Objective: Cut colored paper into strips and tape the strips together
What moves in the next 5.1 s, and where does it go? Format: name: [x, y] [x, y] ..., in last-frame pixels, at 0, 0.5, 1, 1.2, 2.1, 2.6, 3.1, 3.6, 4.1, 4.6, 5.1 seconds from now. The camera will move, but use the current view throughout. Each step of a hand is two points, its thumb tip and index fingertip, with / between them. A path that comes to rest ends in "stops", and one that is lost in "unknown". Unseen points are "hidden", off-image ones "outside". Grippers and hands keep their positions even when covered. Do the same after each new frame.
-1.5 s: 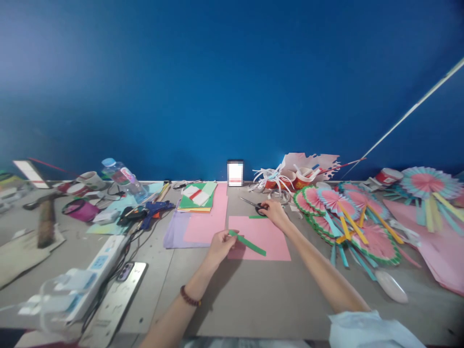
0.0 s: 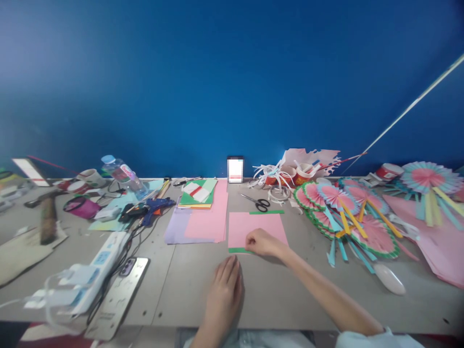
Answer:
left hand: [236, 277]/[241, 263] [243, 280]/[243, 257] [243, 280]/[243, 258] [243, 280]/[243, 258] [251, 278]/[247, 254] stops
right hand: [249, 248]/[246, 251] [249, 248]/[247, 252] [248, 251]/[248, 252] [247, 251]/[248, 252] [267, 251]/[265, 252] [267, 251]/[267, 251] [276, 224]/[274, 223] [279, 216]/[277, 218] [280, 217]/[279, 219] [278, 220]/[276, 215] [283, 215]/[281, 216]

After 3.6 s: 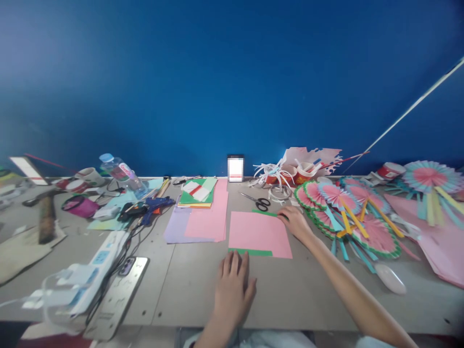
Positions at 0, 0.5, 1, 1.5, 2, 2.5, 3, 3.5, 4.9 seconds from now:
short green paper strip: [267, 214] [267, 214] [269, 214] [273, 213] [283, 233] [295, 256] [341, 251] [280, 260] [302, 325]

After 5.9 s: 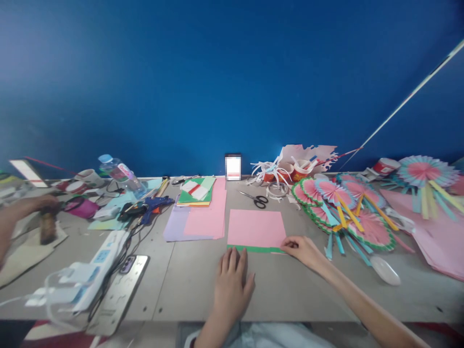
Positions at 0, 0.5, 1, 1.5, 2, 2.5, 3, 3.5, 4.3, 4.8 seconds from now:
short green paper strip: [281, 249] [281, 250] [281, 250] [280, 250] [280, 250] [280, 250] [279, 250] [280, 250] [269, 221] [257, 205]
left hand: [249, 272]/[246, 249] [249, 272]/[246, 250] [250, 272]/[246, 250] [249, 272]/[246, 250] [249, 272]/[246, 250] [249, 272]/[246, 250] [249, 272]/[246, 250] [242, 266]/[245, 250] [239, 260]/[246, 255] [238, 260]/[246, 257]
right hand: [282, 247]/[282, 251] [283, 248]/[283, 251] [283, 248]/[282, 250] [283, 249]/[283, 251] [283, 249]/[285, 251] [284, 248]/[286, 251] [283, 248]/[287, 251] [283, 248]/[287, 251] [270, 222]/[274, 225] [257, 205]/[255, 206]

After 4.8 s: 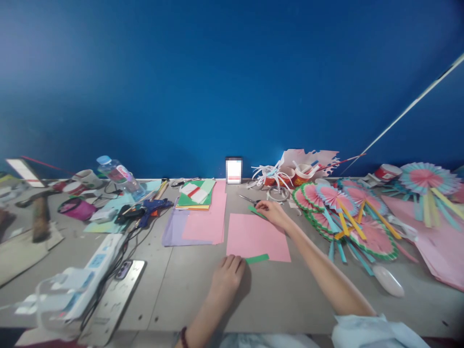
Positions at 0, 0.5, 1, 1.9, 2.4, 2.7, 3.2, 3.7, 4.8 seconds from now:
long green paper strip: [250, 260] [251, 259] [235, 268] [237, 197] [241, 195] [236, 194] [236, 195] [220, 191] [243, 198]
short green paper strip: [259, 213] [235, 204] [248, 201] stops
thin white tape roll: [278, 194] [278, 194] [277, 196] [277, 194] [259, 190] stops
left hand: [237, 267]/[245, 263] [239, 266]/[246, 258] [237, 263]/[238, 267] [241, 192]/[236, 192] [244, 193]/[242, 196] [239, 191]/[241, 192] [239, 191]/[240, 195] [223, 186]/[219, 193] [245, 196]/[249, 195]
right hand: [258, 210]/[255, 210] [237, 201]/[234, 201] [275, 196]/[270, 193] [279, 193]/[278, 196] [269, 194]/[266, 196] [268, 195]/[266, 197] [263, 199]/[262, 202] [264, 199]/[263, 200] [259, 200]/[257, 200]

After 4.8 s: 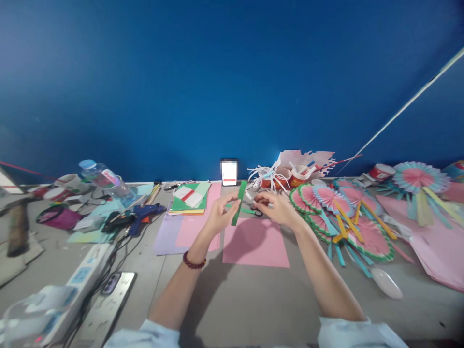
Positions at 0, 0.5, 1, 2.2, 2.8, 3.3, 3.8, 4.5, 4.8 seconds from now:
long green paper strip: [239, 203] [247, 204] [239, 203] [231, 196] [232, 198] [239, 198] [242, 199] stops
thin white tape roll: [253, 198] [252, 193] [252, 201] [256, 225] [256, 228] [257, 222] stops
left hand: [241, 201]/[245, 200] [246, 208]/[249, 208] [242, 200]/[245, 203] [232, 195]/[228, 195] [234, 195]/[231, 197] [238, 197]/[237, 198] [241, 200]/[243, 201] stops
right hand: [255, 204]/[253, 204] [253, 205]/[254, 207] [252, 202]/[252, 201] [246, 207]/[250, 208] [243, 212]/[247, 211] [245, 206]/[249, 208] [247, 203]/[250, 206] stops

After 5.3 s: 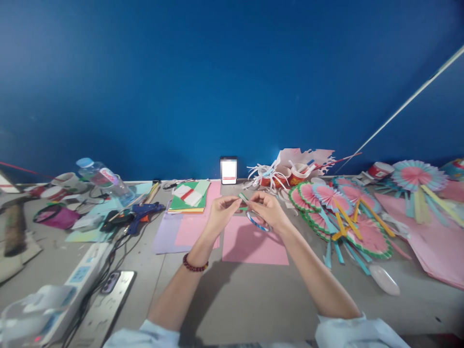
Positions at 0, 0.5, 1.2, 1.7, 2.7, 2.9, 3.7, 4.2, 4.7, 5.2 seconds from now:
left hand: [243, 200]/[244, 201] [243, 200]/[244, 201] [240, 195]/[242, 199] [240, 194]/[242, 198] [241, 196]/[239, 197] [240, 194]/[238, 195] [223, 185]/[230, 190] [239, 194]/[239, 201] [238, 194]/[238, 199] [244, 199]/[240, 201]
right hand: [246, 201]/[252, 206] [246, 200]/[252, 205] [244, 202]/[247, 204] [244, 203]/[246, 197] [243, 203]/[245, 198] [244, 203]/[243, 198] [244, 202]/[246, 203] stops

